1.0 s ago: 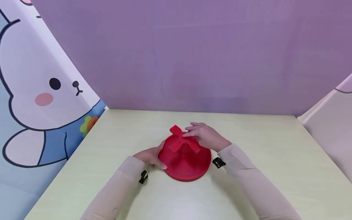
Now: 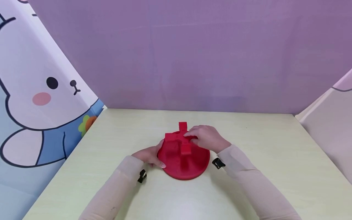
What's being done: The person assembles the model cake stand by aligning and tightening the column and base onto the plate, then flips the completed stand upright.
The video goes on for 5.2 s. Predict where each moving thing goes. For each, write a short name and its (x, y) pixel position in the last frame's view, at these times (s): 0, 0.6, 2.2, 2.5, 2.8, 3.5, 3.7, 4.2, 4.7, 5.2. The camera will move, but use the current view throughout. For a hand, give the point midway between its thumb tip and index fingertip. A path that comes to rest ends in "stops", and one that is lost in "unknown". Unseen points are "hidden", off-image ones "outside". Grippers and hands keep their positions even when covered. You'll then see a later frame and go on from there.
right hand: (186, 140) (185, 143) (187, 133) (187, 134) (187, 137) (187, 142) (186, 143) (191, 130) (187, 131) (185, 135)

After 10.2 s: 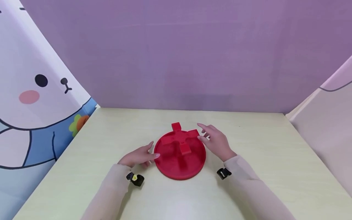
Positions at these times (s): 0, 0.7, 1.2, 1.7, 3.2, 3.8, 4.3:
red round cake stand plate: (180, 156) (180, 156) (180, 156) (180, 156) (183, 158) (186, 155) (183, 146)
red cross-shaped base with column: (180, 136) (180, 136) (180, 136) (180, 137) (184, 133) (189, 128) (182, 117)
left hand: (155, 149) (157, 149) (157, 150) (161, 151) (160, 152) (161, 147) (158, 138)
right hand: (196, 132) (200, 141) (201, 146) (201, 148) (203, 152) (207, 148) (209, 142)

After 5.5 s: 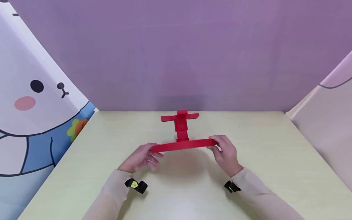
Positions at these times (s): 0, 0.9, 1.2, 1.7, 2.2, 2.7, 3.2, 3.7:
red round cake stand plate: (183, 145) (189, 128) (187, 130) (185, 135) (185, 139) (183, 141) stops
left hand: (157, 146) (162, 140) (161, 140) (158, 140) (157, 137) stops
right hand: (207, 142) (212, 138) (210, 140) (212, 134) (209, 131) (209, 133) stops

